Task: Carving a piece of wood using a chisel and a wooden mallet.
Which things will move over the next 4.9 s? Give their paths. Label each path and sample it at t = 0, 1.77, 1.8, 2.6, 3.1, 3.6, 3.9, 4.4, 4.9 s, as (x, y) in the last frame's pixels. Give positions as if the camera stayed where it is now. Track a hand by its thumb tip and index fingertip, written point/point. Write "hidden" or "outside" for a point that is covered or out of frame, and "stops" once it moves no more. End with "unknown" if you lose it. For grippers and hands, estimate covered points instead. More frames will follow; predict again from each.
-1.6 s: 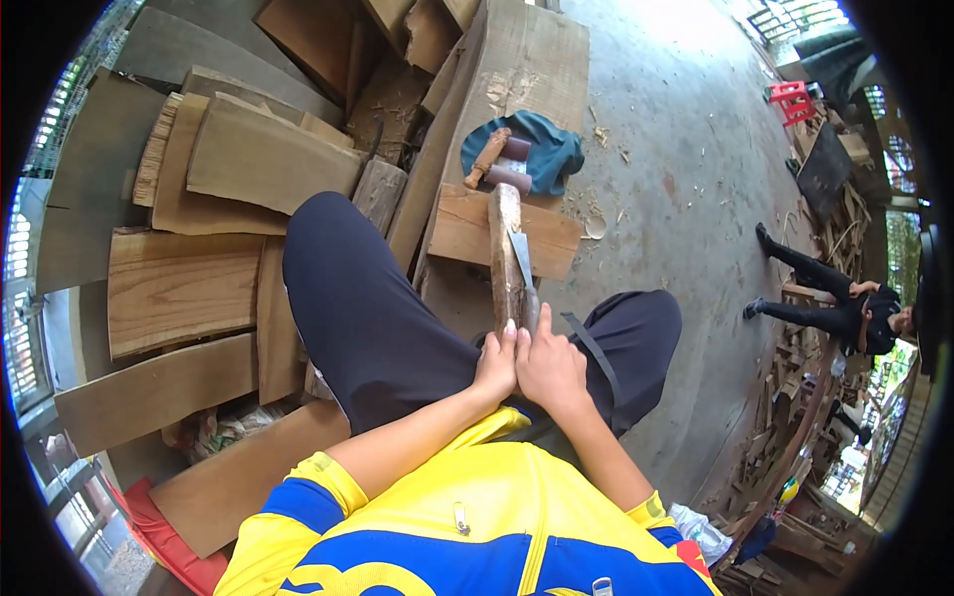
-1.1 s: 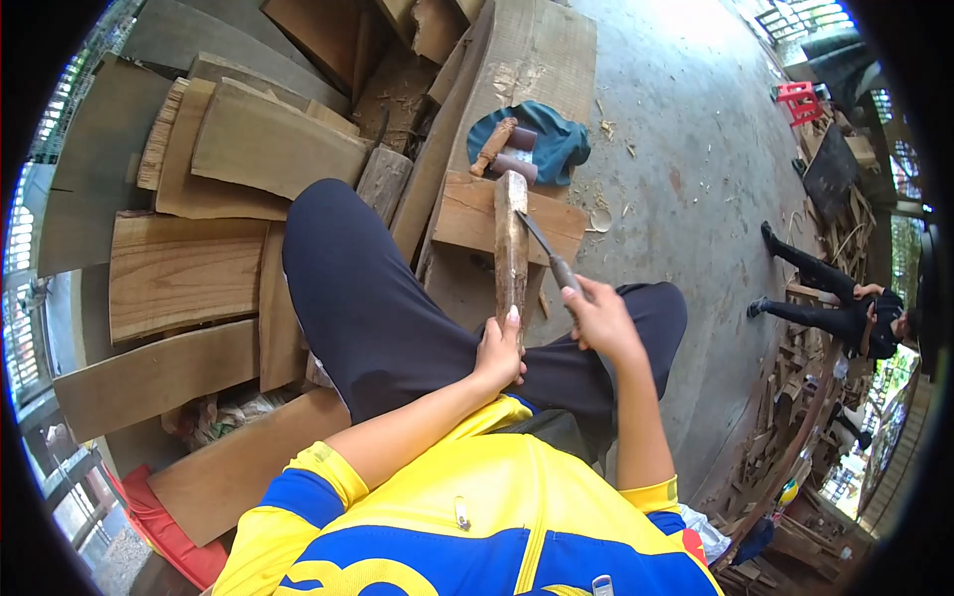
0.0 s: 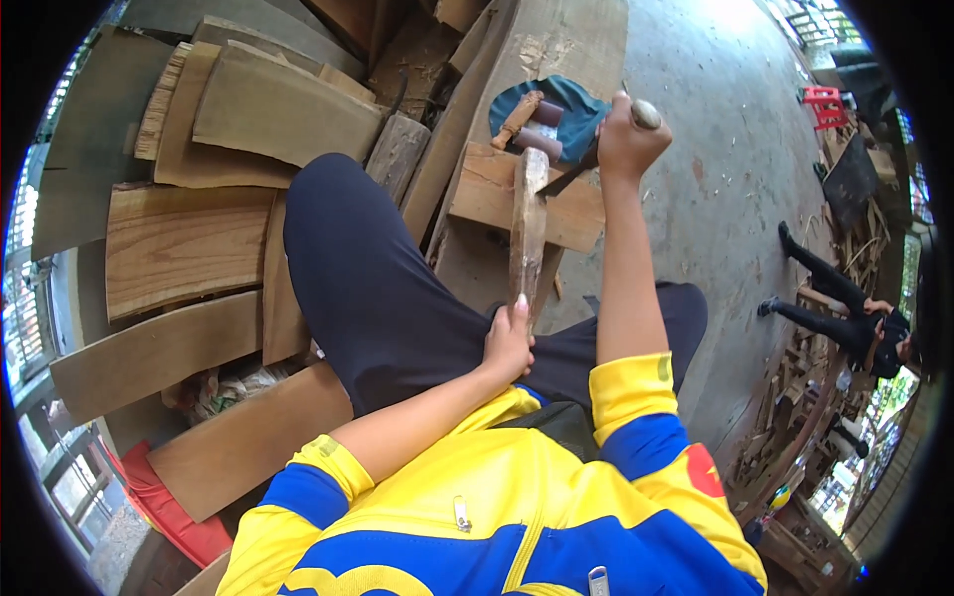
wood-handled flat chisel: (599, 153) (628, 147) (622, 146) (649, 191) (594, 178) (544, 210) (535, 247) (529, 246) (533, 239)
right hand: (633, 88)/(623, 109) (664, 97)/(657, 122) (658, 98)/(650, 124) (698, 154)/(688, 176) (613, 129)/(614, 150) (524, 229)/(538, 236) (498, 310)/(516, 294) (502, 321)/(515, 299) (507, 310)/(523, 289)

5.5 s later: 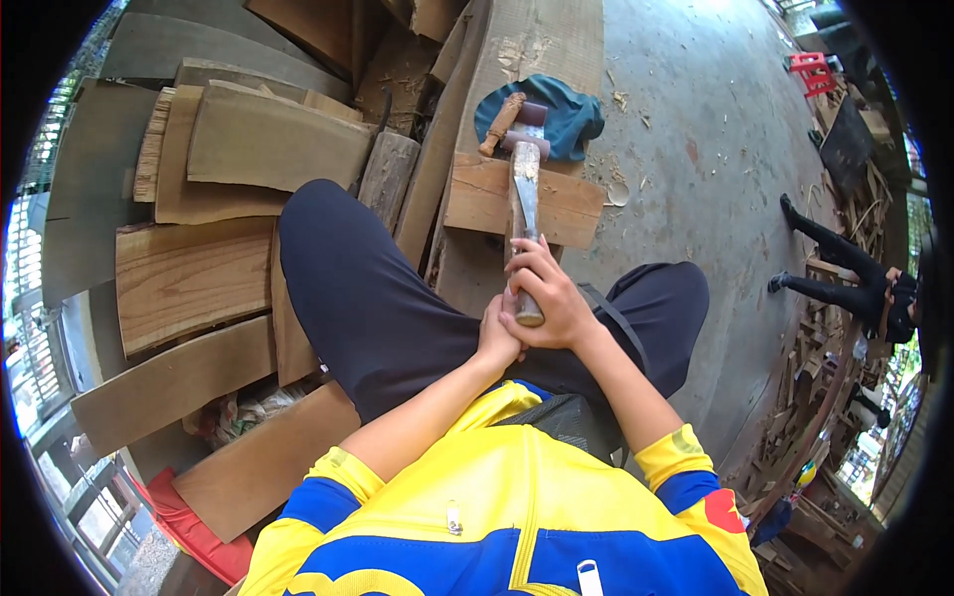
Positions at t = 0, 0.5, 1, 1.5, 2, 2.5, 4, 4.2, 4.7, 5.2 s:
wood-handled flat chisel: (529, 240) (535, 240) (581, 168) (604, 105) (610, 111) (598, 144) (620, 184) (641, 149) (581, 123) (537, 105)
right hand: (509, 314)/(521, 292) (509, 311)/(523, 286) (583, 160)/(582, 172) (609, 51)/(610, 75) (620, 53)/(628, 77) (592, 91)/(602, 103) (654, 144)/(655, 162) (672, 109)/(674, 126) (587, 77)/(601, 89) (523, 94)/(534, 105)

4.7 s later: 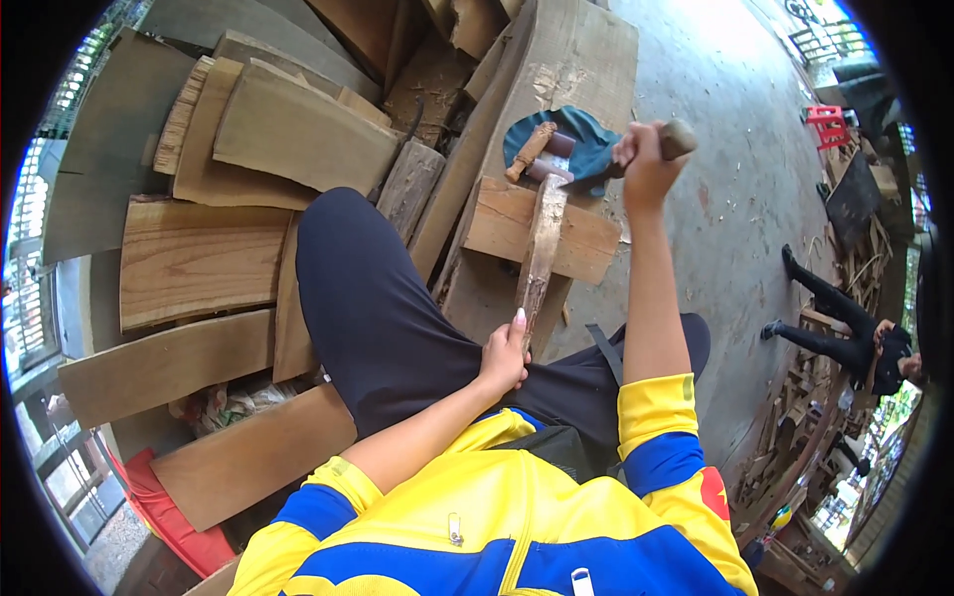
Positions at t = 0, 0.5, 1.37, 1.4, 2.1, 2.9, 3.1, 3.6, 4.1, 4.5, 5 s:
wood-handled flat chisel: (619, 165) (578, 141) (622, 204) (622, 202) (632, 188) (586, 285) (589, 288) (592, 279) (588, 258) (573, 267) (574, 256)
long rough wooden stick: (540, 258) (538, 257) (538, 256) (537, 256) (549, 269) (556, 270) (555, 273) (559, 272) (562, 269) (554, 267) (555, 262)
left hand: (521, 314)/(529, 333) (517, 313)/(528, 337) (521, 310)/(519, 336) (521, 310)/(519, 336) (546, 334)/(525, 334) (554, 314)/(562, 336) (545, 306)/(561, 333) (543, 301)/(573, 326) (543, 301)/(569, 334) (541, 301)/(565, 336) (538, 294)/(561, 332)
right hand: (631, 122)/(642, 135) (567, 128)/(575, 140) (621, 170)/(627, 182) (629, 168)/(636, 181) (630, 160)/(638, 173) (572, 334)/(578, 314) (578, 346)/(576, 322) (589, 347)/(605, 293) (577, 305)/(594, 271) (561, 312)/(585, 275) (558, 303)/(583, 263)

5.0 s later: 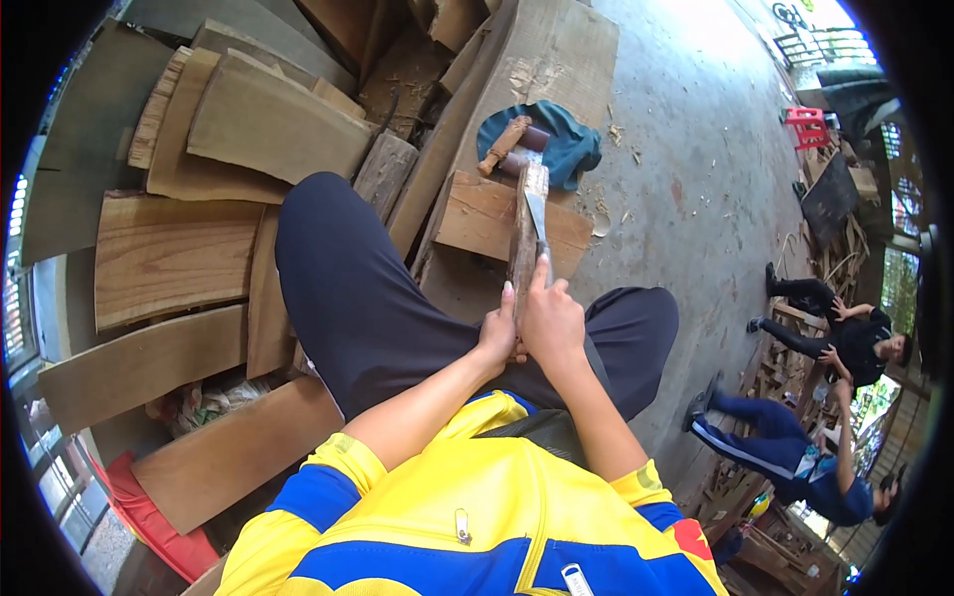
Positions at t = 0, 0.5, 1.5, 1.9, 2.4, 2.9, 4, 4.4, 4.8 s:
wood-handled flat chisel: (544, 250) (543, 259) (541, 268) (540, 271) (553, 262) (557, 260) (528, 273) (536, 272) (528, 256)
long rough wooden stick: (525, 256) (524, 257) (522, 260) (520, 259) (526, 255) (524, 260) (516, 245) (516, 253) (504, 265)
left hand: (508, 287)/(531, 325) (504, 289)/(528, 321) (504, 287)/(528, 321) (504, 291)/(526, 327) (504, 291)/(523, 324) (498, 292)/(519, 325) (505, 307)/(518, 316) (497, 288)/(520, 305) (511, 314)/(513, 331)
right hand: (528, 296)/(553, 257) (527, 303)/(552, 264) (533, 309)/(554, 272) (526, 308)/(553, 272) (541, 298)/(558, 264) (536, 287)/(551, 276) (517, 302)/(524, 289) (519, 310)/(536, 284) (528, 290)/(538, 279)

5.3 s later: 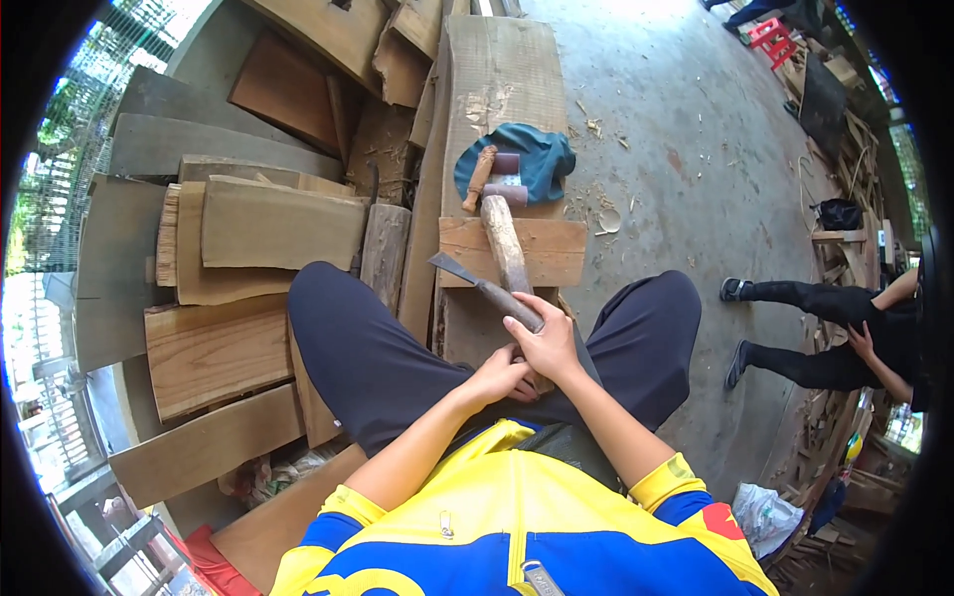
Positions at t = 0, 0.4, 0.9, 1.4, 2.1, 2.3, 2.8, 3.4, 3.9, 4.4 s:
wood-handled flat chisel: (493, 294) (493, 305) (473, 304) (492, 299) (470, 309) (489, 334) (501, 303) (528, 313) (516, 289) (524, 307)
long rough wooden stick: (511, 271) (511, 275) (515, 275) (523, 279) (510, 303) (512, 302) stops
left hand: (534, 360)/(534, 357) (492, 326)/(523, 339) (477, 293)/(494, 308) (495, 331)/(482, 300) (468, 338)/(473, 312) (485, 372)/(489, 343) (497, 360)/(510, 326) (547, 381)/(561, 352) (540, 347)/(533, 332) (548, 360)/(537, 345)
right hand: (510, 320)/(518, 294) (508, 332)/(513, 305) (523, 331)/(544, 291) (522, 333)/(536, 310) (495, 350)/(510, 336) (496, 346)/(509, 334) (501, 344)/(511, 333) (515, 353)/(513, 345) (503, 352)/(505, 347) (506, 353)/(509, 345)

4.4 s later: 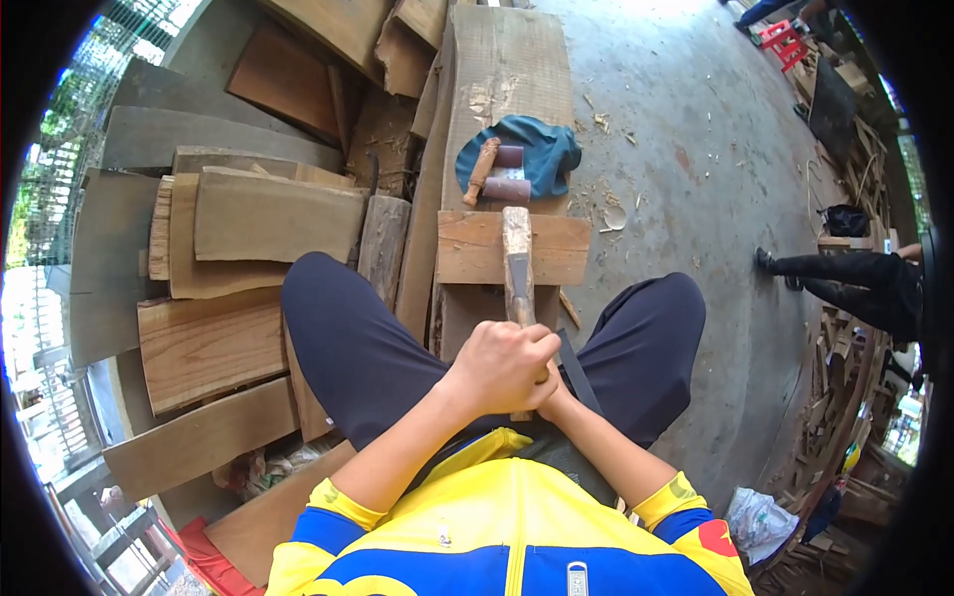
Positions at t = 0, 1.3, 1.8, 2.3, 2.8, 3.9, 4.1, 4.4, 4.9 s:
wood-handled flat chisel: (522, 307) (494, 298) (519, 317) (511, 293) (508, 300) (499, 304) (493, 299) (492, 298) (469, 274)
long rough wooden stick: (517, 297) (490, 300) (501, 293) (492, 285) (492, 285) (486, 284) (495, 283) (491, 284) (485, 286)
left hand: (545, 363)/(534, 347) (537, 360)/(526, 346) (551, 377)/(538, 362) (558, 351)/(545, 337) (554, 350)/(542, 337) (547, 349)/(532, 342) (534, 354)/(523, 343) (527, 354)/(516, 345) (499, 328)/(490, 320)
right hand: (502, 353)/(507, 344) (493, 370)/(498, 355) (487, 368)/(483, 357) (484, 365)/(476, 358) (495, 362)/(486, 359) (502, 356)/(502, 340) (489, 359)/(496, 340) (484, 358)/(494, 338) (478, 348)/(491, 339)

